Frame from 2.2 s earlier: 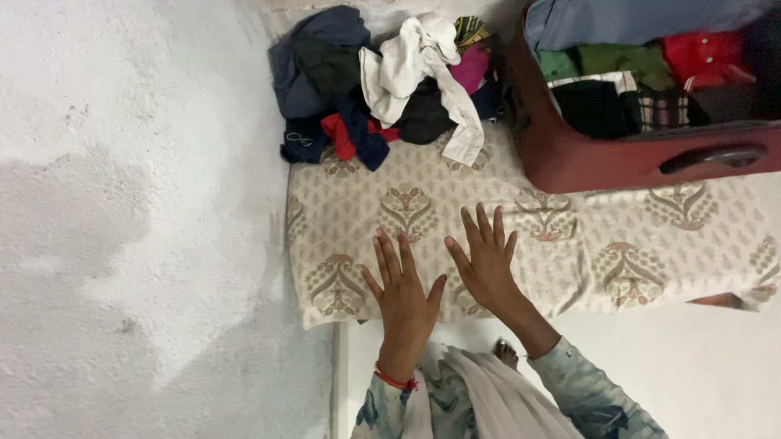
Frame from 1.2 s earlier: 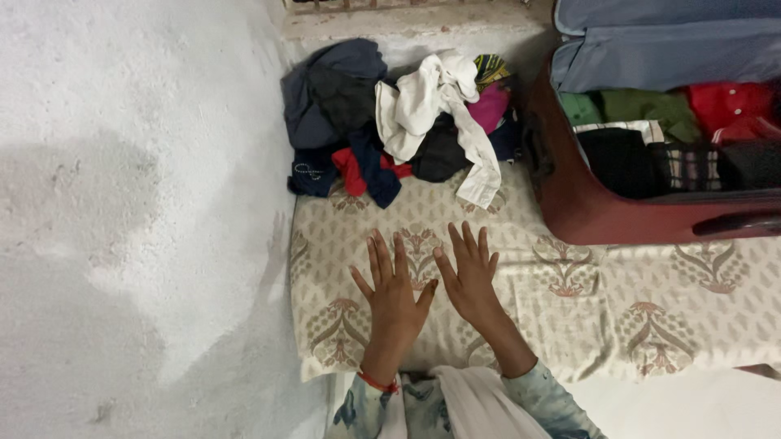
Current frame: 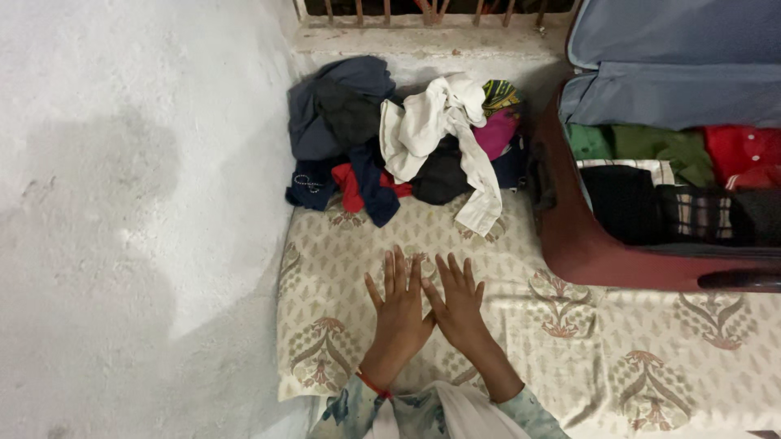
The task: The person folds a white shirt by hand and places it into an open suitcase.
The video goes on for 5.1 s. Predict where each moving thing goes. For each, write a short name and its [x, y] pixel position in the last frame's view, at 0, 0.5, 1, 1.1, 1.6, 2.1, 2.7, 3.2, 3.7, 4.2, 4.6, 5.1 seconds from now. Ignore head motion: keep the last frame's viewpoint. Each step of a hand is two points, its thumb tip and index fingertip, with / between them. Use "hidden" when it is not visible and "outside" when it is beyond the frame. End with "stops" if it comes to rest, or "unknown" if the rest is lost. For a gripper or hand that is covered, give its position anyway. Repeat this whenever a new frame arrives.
white shirt: [433, 124] [433, 124] [433, 124] [433, 124] [423, 140] [429, 157] [454, 232] [445, 251] [420, 291] [417, 298] [394, 300] [395, 305]
left hand: [434, 309]/[414, 255] [430, 282]/[408, 237] [421, 202]/[423, 164] [419, 181]/[422, 154] [418, 186]/[417, 168] [444, 219]/[437, 217] [464, 303]/[458, 285] [429, 346]/[414, 313] [402, 335]/[385, 306] [408, 340]/[406, 324] [365, 319]/[347, 314] [370, 347]/[350, 316]
right hand: [424, 286]/[439, 256] [425, 263]/[440, 238] [424, 190]/[438, 169] [423, 181]/[436, 161] [414, 169]/[419, 155] [437, 194]/[439, 179] [477, 273]/[506, 245] [427, 296]/[447, 242] [443, 328]/[445, 293] [454, 320]/[453, 285] [399, 273]/[389, 246] [434, 331]/[447, 298]

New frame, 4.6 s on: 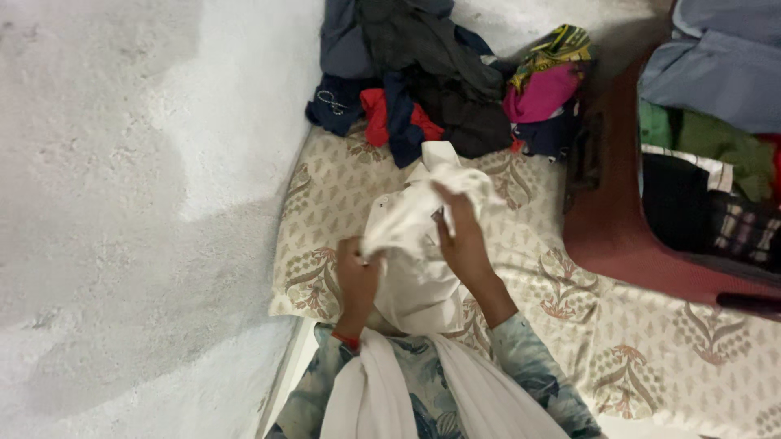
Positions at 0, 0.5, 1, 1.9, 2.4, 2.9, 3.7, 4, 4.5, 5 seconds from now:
white shirt: [421, 241] [415, 244] [428, 239] [444, 251] [435, 251] [443, 239] [425, 250] [427, 246] [410, 218] [388, 209]
left hand: [383, 252]/[364, 241] [381, 279]/[368, 245] [401, 249]/[412, 230] [384, 254]/[359, 241] [323, 281]/[299, 278] [350, 233]/[339, 204] [384, 255]/[357, 252] [372, 257]/[357, 242] [346, 229]/[324, 210] [313, 239]/[280, 217]
right hand: [439, 215]/[437, 184] [446, 279]/[468, 249] [461, 276]/[461, 245] [473, 266]/[475, 247] [456, 259]/[457, 240] [423, 259]/[420, 242] [429, 200]/[426, 191] [424, 209]/[426, 198] [396, 159]/[392, 149] [354, 185]/[343, 158]

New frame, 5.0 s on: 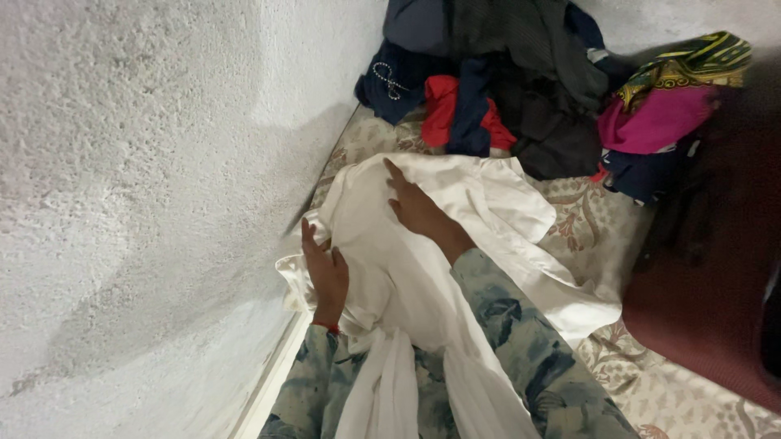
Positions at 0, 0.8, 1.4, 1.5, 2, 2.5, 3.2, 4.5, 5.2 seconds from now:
white shirt: [427, 250] [448, 258] [450, 235] [447, 232] [443, 231] [455, 244] [457, 248] [466, 259] [456, 272]
left hand: [335, 252]/[303, 220] [448, 270]/[444, 236] [442, 271]/[442, 240] [441, 272]/[440, 239] [444, 268]/[445, 235] [441, 267]/[442, 234] [440, 269]/[442, 236] [445, 273]/[448, 240] [374, 323]/[341, 286]
right hand: [395, 199]/[391, 163] [506, 223]/[519, 208] [560, 135]/[589, 85] [552, 145]/[586, 95] [478, 168]/[478, 138] [526, 291]/[531, 280] [607, 274]/[615, 273] [533, 401]/[559, 405] [532, 408]/[571, 410]

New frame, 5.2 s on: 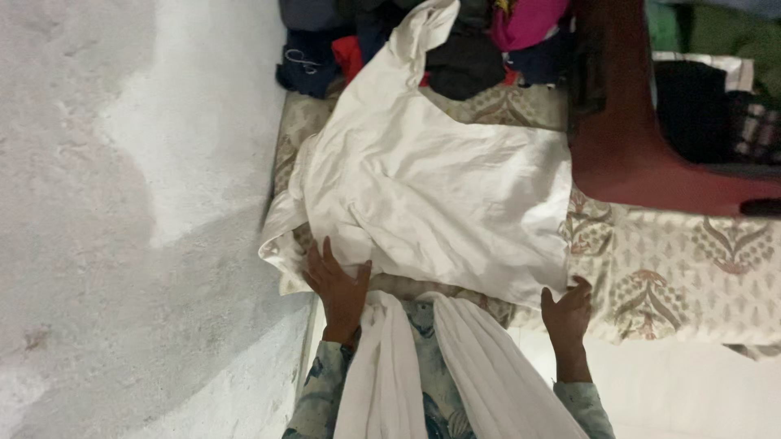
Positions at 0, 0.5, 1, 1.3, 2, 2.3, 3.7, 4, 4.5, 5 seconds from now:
white shirt: [421, 195] [412, 199] [410, 197] [405, 191] [398, 162] [391, 159] [399, 182] [398, 201] [405, 200] [406, 201]
left hand: [368, 263]/[325, 240] [316, 299]/[306, 308] [319, 259]/[296, 253] [313, 228]/[291, 224] [295, 200]/[285, 196] [287, 200]/[277, 197] [394, 251]/[365, 222] [421, 295]/[410, 251] [401, 290]/[418, 264] [406, 303]/[413, 276]
right hand: [543, 289]/[576, 275] [482, 260]/[499, 234] [432, 221]/[435, 196] [379, 169]/[380, 149] [318, 140]/[315, 130] [305, 140]/[302, 131] [525, 252]/[568, 239] [521, 272]/[539, 279] [519, 283]/[551, 282] [535, 290]/[559, 283]

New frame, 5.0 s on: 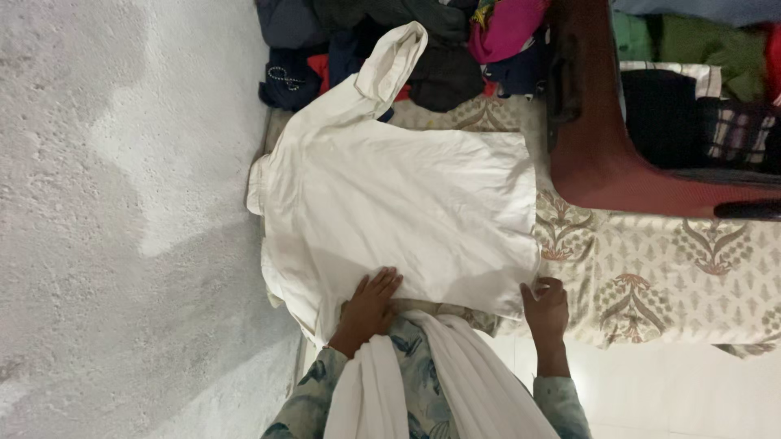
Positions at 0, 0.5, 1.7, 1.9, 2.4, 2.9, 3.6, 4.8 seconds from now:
white shirt: [390, 205] [393, 202] [386, 203] [386, 201] [388, 174] stops
left hand: [393, 304]/[399, 277] [388, 251]/[386, 225] [381, 131]/[378, 128] [381, 127]/[376, 124] [388, 126]/[371, 105] [426, 201]/[418, 174] [428, 194]/[420, 167] [428, 190]/[421, 162]
right hand: [521, 288]/[544, 280] [532, 233]/[554, 217] [495, 140]/[500, 139] [494, 130]/[499, 126] [487, 139]/[492, 126] [479, 194]/[501, 169] [484, 185]/[504, 159] [492, 210]/[517, 189]

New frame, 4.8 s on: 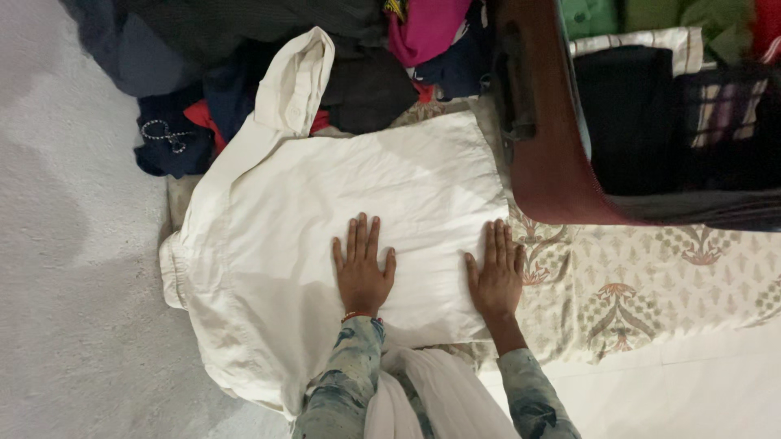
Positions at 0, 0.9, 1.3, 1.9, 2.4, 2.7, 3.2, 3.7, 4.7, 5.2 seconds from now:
white shirt: [336, 238] [336, 234] [338, 241] [340, 246] [340, 254] [337, 252] [341, 254] [343, 254] [342, 247] [332, 222]
left hand: [390, 248]/[375, 217] [391, 244]/[376, 213] [390, 288]/[370, 256] [372, 318]/[346, 287] [354, 356]/[341, 326] [332, 363]/[337, 343] [322, 370]/[328, 351] [314, 370]/[315, 352] [289, 350]/[291, 334] [276, 274]/[273, 268]
right hand: [468, 253]/[493, 222] [460, 281]/[493, 251] [462, 281]/[495, 250] [463, 279]/[496, 249] [441, 323]/[453, 283] [462, 345]/[463, 315] [494, 336]/[485, 327] [489, 334]/[486, 324] [502, 297]/[512, 290] [488, 242]/[500, 240]

